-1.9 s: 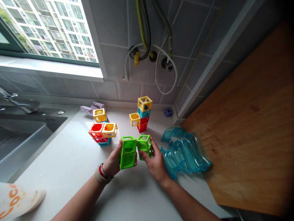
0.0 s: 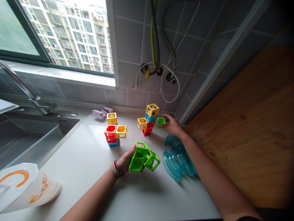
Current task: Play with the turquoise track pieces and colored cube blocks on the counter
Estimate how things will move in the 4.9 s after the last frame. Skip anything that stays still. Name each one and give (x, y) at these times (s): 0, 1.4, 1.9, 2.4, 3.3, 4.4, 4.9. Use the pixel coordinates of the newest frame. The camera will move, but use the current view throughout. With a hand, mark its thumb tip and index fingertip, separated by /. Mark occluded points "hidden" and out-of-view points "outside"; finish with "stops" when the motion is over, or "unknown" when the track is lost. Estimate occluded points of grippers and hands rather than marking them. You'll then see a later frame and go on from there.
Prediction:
green cube block: (152, 161) (153, 160) (152, 156) (151, 148) (147, 139) (108, 162) (110, 154)
green cube block: (141, 151) (142, 150) (141, 148) (140, 145) (140, 141) (144, 147) (148, 150)
green cube block: (136, 164) (138, 162) (138, 160) (137, 157) (137, 152) hidden hidden
left hand: (136, 145)/(146, 151) (138, 145)/(147, 149) (138, 143)/(146, 147) (136, 139)/(144, 143) (136, 137)/(143, 139) (142, 142)/(143, 145) (150, 152)/(143, 152)
right hand: (160, 126)/(161, 116) (154, 126)/(151, 119) (156, 127)/(154, 114) (148, 161)/(147, 142) (146, 143)/(150, 144) (109, 170)/(117, 171) (108, 160)/(114, 159)

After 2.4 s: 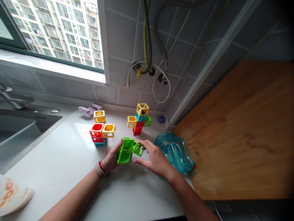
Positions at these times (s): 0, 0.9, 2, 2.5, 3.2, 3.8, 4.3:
green cube block: (139, 148) (136, 139) (90, 164) (95, 154) (97, 150) stops
green cube block: (128, 145) (128, 141) (132, 147) (136, 151) (128, 144) (137, 152) (133, 156)
green cube block: (124, 157) (123, 153) hidden hidden (124, 156) (137, 161) (89, 156)
left hand: (124, 139)/(132, 143) (124, 136)/(132, 139) (130, 143)/(131, 146) (138, 152)/(132, 152) (130, 142)/(132, 145) (131, 149)/(137, 149) (63, 143)/(68, 144)
right hand: (135, 162)/(135, 142) (135, 143)/(140, 144) (91, 172)/(100, 173) (92, 162)/(99, 160) (128, 163)/(123, 159) (142, 149)/(138, 148) (136, 154)/(132, 153)

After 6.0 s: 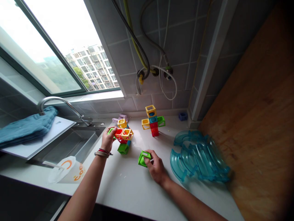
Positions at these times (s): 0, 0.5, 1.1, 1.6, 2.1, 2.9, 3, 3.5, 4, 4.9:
green cube block: (123, 149) (123, 149) (123, 148) (124, 148) hidden hidden hidden hidden (112, 154) (115, 151)
green cube block: (144, 159) (144, 159) (145, 158) (146, 155) (144, 157) (132, 143) (130, 142) stops
red and teal cube tower with yellow side cube: (122, 136) (122, 136) (122, 136) (122, 136) (119, 143) (117, 143) (116, 143) (116, 143) (117, 143) (119, 142)
left hand: (117, 128)/(116, 128) (115, 126)/(114, 126) (128, 145)/(118, 140) (127, 143)/(121, 140) (123, 150)/(122, 146) (119, 150)/(118, 144) stops
right hand: (145, 158)/(144, 154) (145, 159)/(144, 154) (145, 159)/(145, 153) (148, 157)/(148, 148) (147, 157)/(146, 151) (131, 141)/(133, 140) (129, 142)/(130, 140) (127, 141)/(126, 138) (130, 134)/(135, 126) (126, 133)/(129, 124)

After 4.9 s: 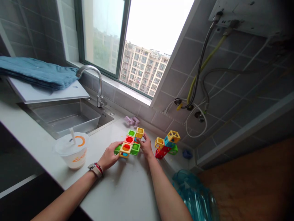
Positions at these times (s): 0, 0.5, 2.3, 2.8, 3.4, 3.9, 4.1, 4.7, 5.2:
blue cube block: (187, 154) (187, 154) (186, 154) (185, 154) (188, 160) (155, 187) (145, 194) (139, 209) (141, 143)
left hand: (124, 152)/(125, 143) (125, 152)/(126, 143) (115, 146)/(118, 143) (115, 146)/(118, 143) (114, 145)/(116, 143) (95, 168)/(100, 160) (114, 201)/(116, 189) outside/(150, 202) (145, 154)/(143, 139)
right hand: (137, 139)/(141, 131) (139, 134)/(144, 130) (187, 147)/(189, 145) (183, 154)/(184, 152) (186, 157)/(188, 156) (158, 191)/(159, 190) (147, 204)/(148, 199) outside outside/(144, 212)

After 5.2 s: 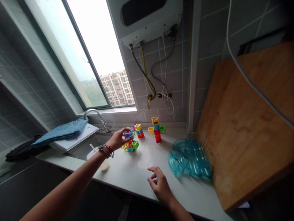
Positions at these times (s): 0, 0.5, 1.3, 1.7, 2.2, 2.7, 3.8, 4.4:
curved turquoise track piece: (171, 164) (171, 164) (171, 164) (171, 164) (171, 164) (171, 164) (173, 168) (155, 148)
left hand: (132, 139)/(130, 133) (131, 134)/(125, 133) (129, 138)/(128, 131) (130, 139)/(128, 132) (130, 138)/(128, 132) (156, 157)/(161, 151) (169, 163)/(171, 165) (151, 145)/(150, 148)
right hand: (150, 179)/(147, 171) (149, 180)/(145, 180) (148, 181)/(145, 182) (147, 181)/(144, 181) (148, 181)/(145, 180) (148, 182)/(145, 182) (148, 182)/(146, 182) (156, 155)/(159, 151)

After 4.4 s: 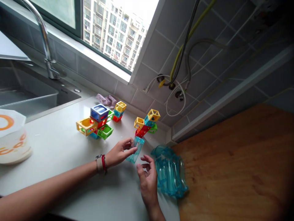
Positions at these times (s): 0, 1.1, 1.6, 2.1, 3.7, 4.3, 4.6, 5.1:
curved turquoise track piece: (136, 149) (128, 143) (123, 140) (119, 141) stops
curved turquoise track piece: hidden hidden hidden (157, 171) (76, 159) stops
left hand: (138, 149)/(134, 150) (128, 146)/(127, 144) (126, 144)/(125, 140) (134, 151)/(137, 147) (78, 166)/(72, 160) (80, 194)/(75, 182) (125, 186)/(131, 186) (130, 183)/(133, 182)
right hand: (140, 166)/(144, 158) (140, 147)/(147, 147) (147, 148)/(151, 144) (157, 173)/(159, 173) unknown

